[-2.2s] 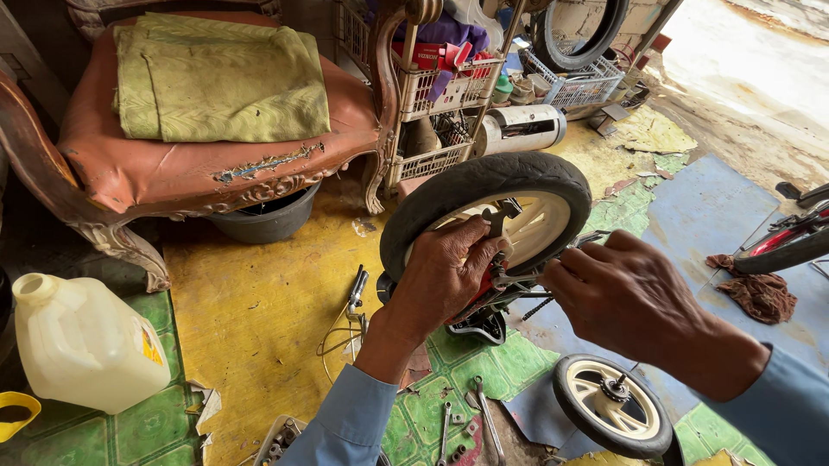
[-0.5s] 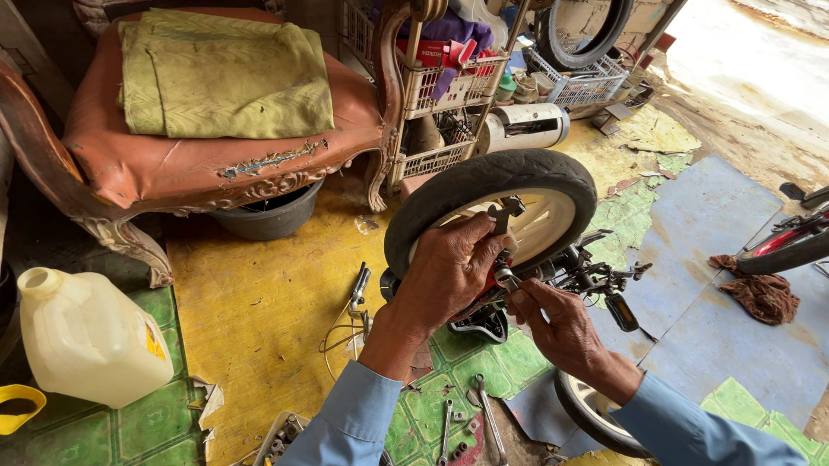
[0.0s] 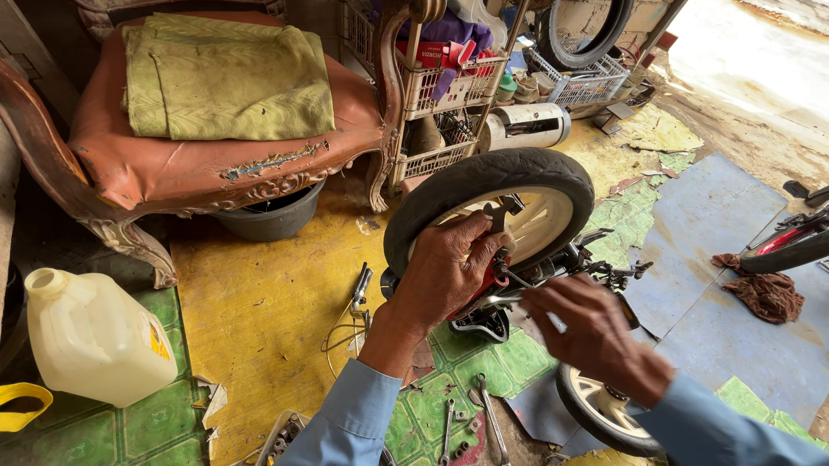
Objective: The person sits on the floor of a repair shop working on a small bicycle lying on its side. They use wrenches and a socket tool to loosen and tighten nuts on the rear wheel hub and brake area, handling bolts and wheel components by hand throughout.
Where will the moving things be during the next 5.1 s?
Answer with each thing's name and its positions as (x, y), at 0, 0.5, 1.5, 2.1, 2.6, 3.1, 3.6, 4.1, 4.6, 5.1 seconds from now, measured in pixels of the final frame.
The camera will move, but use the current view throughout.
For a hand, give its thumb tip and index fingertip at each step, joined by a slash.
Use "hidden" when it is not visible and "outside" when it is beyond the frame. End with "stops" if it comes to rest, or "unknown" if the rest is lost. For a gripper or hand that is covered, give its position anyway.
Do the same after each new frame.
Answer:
silver ring wrench: (531, 289) (529, 270) (530, 267) (524, 294) (522, 292) (532, 286) (515, 272) (526, 269) (527, 285) (515, 293)
right hand: (525, 304)/(521, 299) (563, 282)/(552, 276) (568, 278)/(549, 266) (518, 296)/(514, 302) (520, 294)/(507, 287) (556, 297)/(542, 286) (556, 280)/(544, 267) (558, 275)/(546, 267) (527, 288)/(522, 287) (512, 297)/(503, 298)

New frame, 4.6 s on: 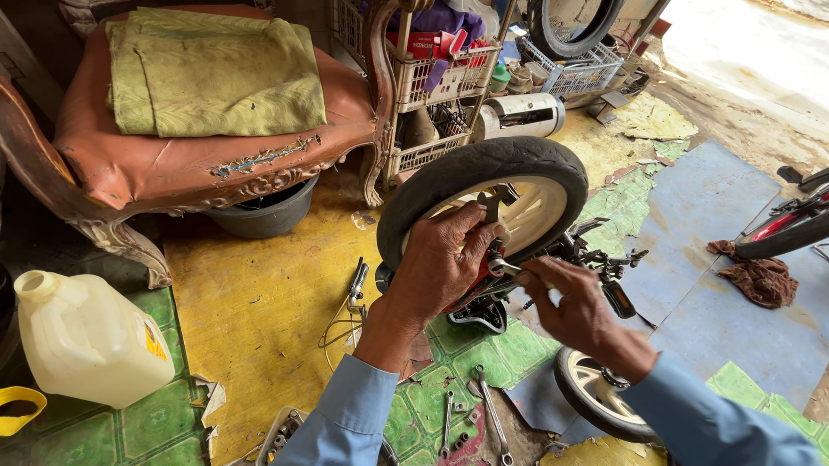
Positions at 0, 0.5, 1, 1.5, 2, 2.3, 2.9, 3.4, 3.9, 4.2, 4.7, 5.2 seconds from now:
silver ring wrench: (523, 273) (512, 282) (524, 275) (520, 260) (499, 263) (523, 260) (525, 266) (522, 265) (522, 266) (522, 266) (520, 286) (522, 277)
right hand: (524, 276)/(518, 275) (509, 286)/(500, 287) (541, 284)/(536, 282) (561, 275)/(542, 262) (541, 266)/(543, 263) (545, 264)/(537, 260) (541, 271)/(534, 265) (540, 271)/(532, 266) (538, 272)/(530, 264) (536, 273)/(530, 267) (513, 286)/(505, 288) (523, 286)/(517, 280)

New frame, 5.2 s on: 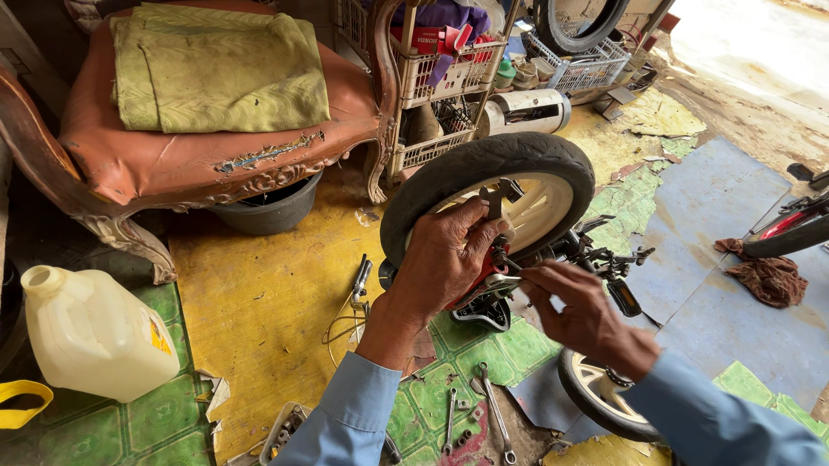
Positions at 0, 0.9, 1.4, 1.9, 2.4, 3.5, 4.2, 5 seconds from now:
silver ring wrench: (526, 274) (514, 259) (527, 265) (525, 276) (526, 274) (528, 261) (513, 261) (526, 254)
right hand: (526, 284)/(521, 277) (556, 261)/(548, 252) (533, 268)/(528, 268) (521, 284)/(515, 281) (528, 286)/(524, 278) (553, 269)/(550, 264) (556, 264)/(548, 258) (569, 260)/(546, 248)

